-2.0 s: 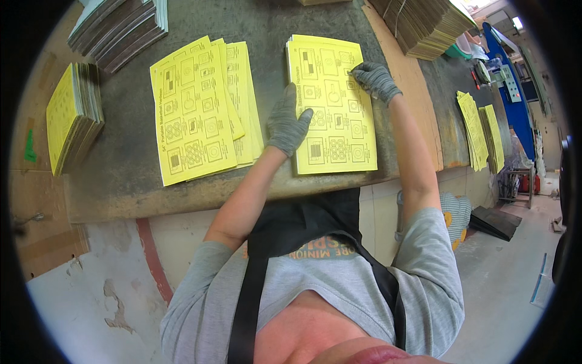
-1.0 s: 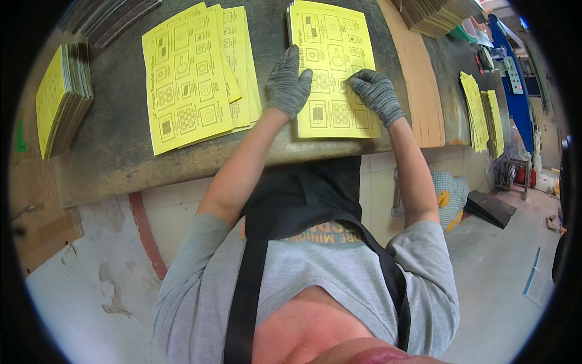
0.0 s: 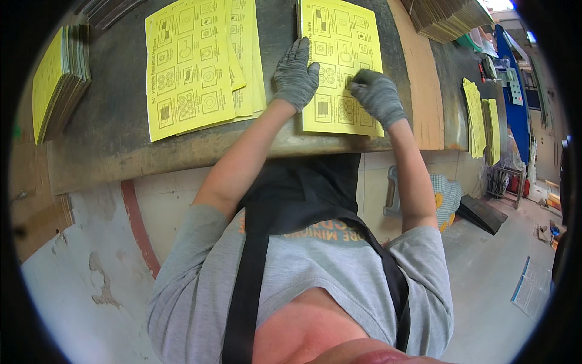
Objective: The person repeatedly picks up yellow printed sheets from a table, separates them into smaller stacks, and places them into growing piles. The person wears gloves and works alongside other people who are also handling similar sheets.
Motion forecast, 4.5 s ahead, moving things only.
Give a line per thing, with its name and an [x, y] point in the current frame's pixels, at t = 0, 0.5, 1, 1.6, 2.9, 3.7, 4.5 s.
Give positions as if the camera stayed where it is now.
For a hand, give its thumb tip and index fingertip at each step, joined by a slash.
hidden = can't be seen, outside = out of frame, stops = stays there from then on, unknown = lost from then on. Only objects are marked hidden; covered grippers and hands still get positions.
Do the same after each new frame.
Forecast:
yellow printed sheet: [341, 66] [341, 61] [278, 15] [186, 61] stops
small pen-like tool: [351, 84] [380, 90] [398, 80] [363, 33] [363, 36] [374, 72] [355, 69]
left hand: [314, 65]/[301, 40] [322, 75]/[294, 54] [245, 39]/[224, 26] [315, 62]/[297, 36] [318, 69]/[295, 44] [320, 67]/[299, 43] [320, 65]/[300, 40]
right hand: [354, 84]/[356, 85] [380, 91]/[384, 89] [394, 84]/[398, 77] [367, 32]/[368, 32] [363, 36]/[364, 35] [374, 75]/[375, 74] [356, 69]/[358, 69]

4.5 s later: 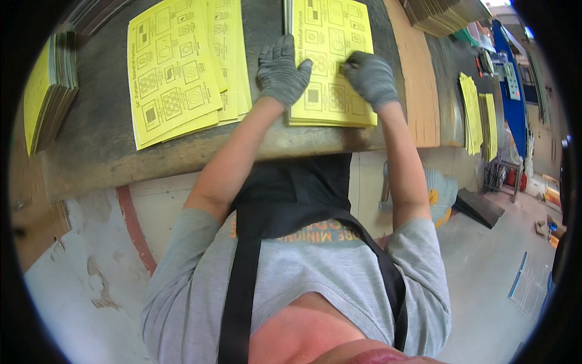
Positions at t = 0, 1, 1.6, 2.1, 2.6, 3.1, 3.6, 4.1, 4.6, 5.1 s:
yellow printed sheet: [331, 57] [331, 57] [327, 52] [295, 22] [161, 63] stops
small pen-like tool: [346, 65] [347, 69] [367, 78] [374, 77] [366, 33] [356, 27] [356, 27] [355, 40] [353, 55] [347, 66]
left hand: [308, 61]/[288, 37] [301, 62]/[283, 40] [304, 69]/[280, 47] [252, 47]/[237, 25] [250, 49]/[223, 30] [305, 58]/[286, 32] [309, 59]/[286, 31] [311, 61]/[284, 36] [307, 53]/[286, 32] [305, 47]/[287, 28]
right hand: [347, 65]/[348, 65] [351, 72]/[355, 67] [365, 80]/[371, 78] [371, 75]/[377, 74] [365, 35]/[368, 33] [356, 27]/[357, 29] [356, 28]/[357, 30] [347, 27]/[350, 28] [351, 58]/[356, 52] [350, 68]/[351, 67]

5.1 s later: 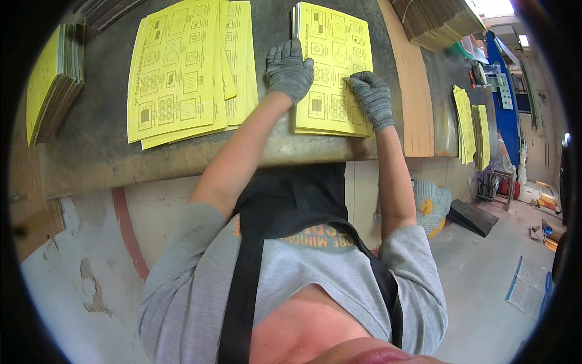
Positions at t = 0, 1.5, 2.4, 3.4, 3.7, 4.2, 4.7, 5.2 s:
yellow printed sheet: [334, 67] [334, 67] [317, 40] [204, 62] stops
small pen-like tool: [348, 79] [355, 84] [378, 87] [356, 43] [358, 44] [353, 61] [346, 82] hidden
left hand: [310, 60]/[294, 40] [311, 68]/[290, 50] [272, 59]/[255, 40] [310, 76]/[289, 53] [312, 74]/[292, 49] [311, 76]/[292, 52] [310, 71]/[292, 48] [311, 70]/[294, 47]
right hand: [352, 81]/[352, 81] [359, 86]/[362, 84] [375, 87]/[378, 86] [355, 42]/[357, 44] [357, 43]/[357, 46] [353, 43]/[355, 44] [348, 85]/[348, 87] [336, 82]/[336, 80]

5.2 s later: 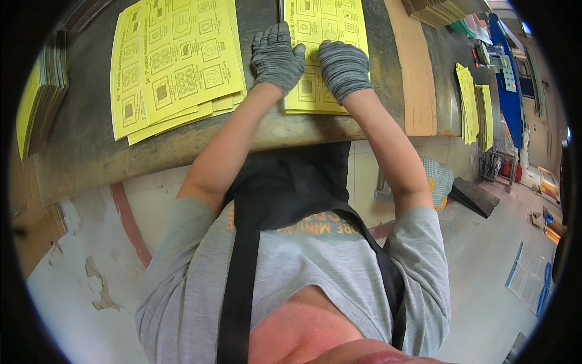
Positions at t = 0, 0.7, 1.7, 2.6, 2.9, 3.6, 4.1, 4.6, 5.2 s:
yellow printed sheet: [324, 44] [324, 44] [287, 25] [195, 43] stops
small pen-like tool: hidden hidden [380, 57] [348, 12] [352, 16] [352, 15] [338, 54] [345, 60] [359, 62]
left hand: [302, 46]/[282, 23] [303, 45]/[285, 22] [245, 39]/[221, 18] [304, 58]/[279, 32] [305, 56]/[280, 30] [304, 49]/[276, 25] stops
right hand: [329, 57]/[330, 55] [340, 63]/[343, 61] [376, 63]/[377, 57] [349, 16]/[350, 17] [352, 17]/[351, 21] [355, 18]/[357, 20] [341, 58]/[343, 57] [346, 63]/[347, 64] [337, 63]/[337, 63]

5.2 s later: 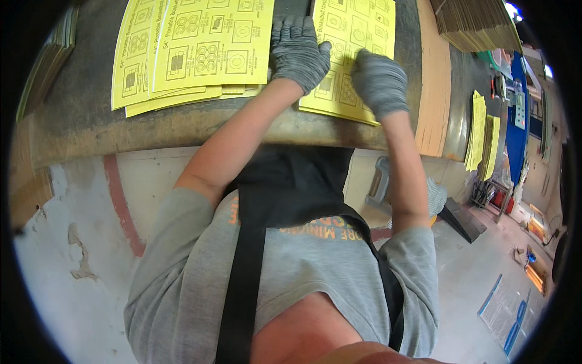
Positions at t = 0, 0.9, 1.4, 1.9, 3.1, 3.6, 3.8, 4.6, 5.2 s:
yellow printed sheet: [349, 49] [327, 17] [206, 17] stops
small pen-like tool: [382, 70] [402, 79] [387, 20] [380, 20] [365, 56] [365, 59] [365, 61] [380, 73] [390, 82]
left hand: [326, 44]/[306, 17] [285, 25]/[262, 1] [330, 53]/[308, 20] [325, 55]/[303, 23] [328, 50]/[303, 19] [328, 49]/[305, 18] [330, 47]/[305, 17] [327, 47]/[303, 18] [332, 57]/[307, 25]
right hand: [360, 66]/[360, 66] [397, 79]/[401, 76] [385, 21]/[384, 22] [379, 17]/[380, 20] [366, 59]/[367, 60] [356, 53]/[360, 53] [367, 59]/[368, 61] [344, 60]/[350, 60] [384, 82]/[390, 80]

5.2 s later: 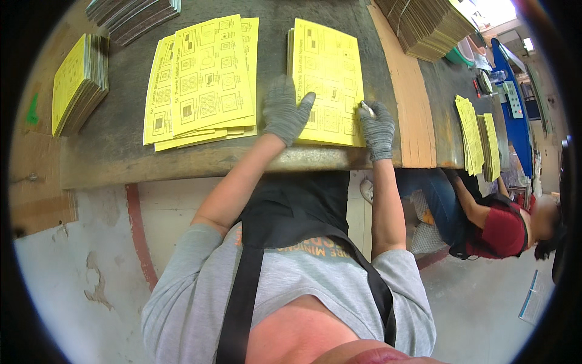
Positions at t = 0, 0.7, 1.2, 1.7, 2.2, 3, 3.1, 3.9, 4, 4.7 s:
yellow printed sheet: [328, 82] [205, 76] stops
small pen-like tool: [366, 108] [355, 58] [348, 59] [352, 61] [352, 61] [338, 95] [339, 95] [338, 101] [339, 100] [365, 109]
left hand: [310, 98]/[288, 76] [307, 97]/[290, 73] [308, 100]/[288, 77] [308, 98]/[284, 76] [310, 99]/[285, 76] [310, 97]/[287, 73] [310, 96]/[287, 73] [311, 94]/[288, 72] [311, 94]/[288, 73] [299, 103]/[281, 84]
right hand: [361, 110]/[367, 107] [354, 59]/[356, 59] [347, 58]/[350, 58] [354, 61]/[355, 65] [351, 62]/[353, 64] [343, 94]/[344, 96] [341, 97]/[342, 97] [340, 104]/[343, 104] [341, 103]/[342, 103] [362, 109]/[367, 107]

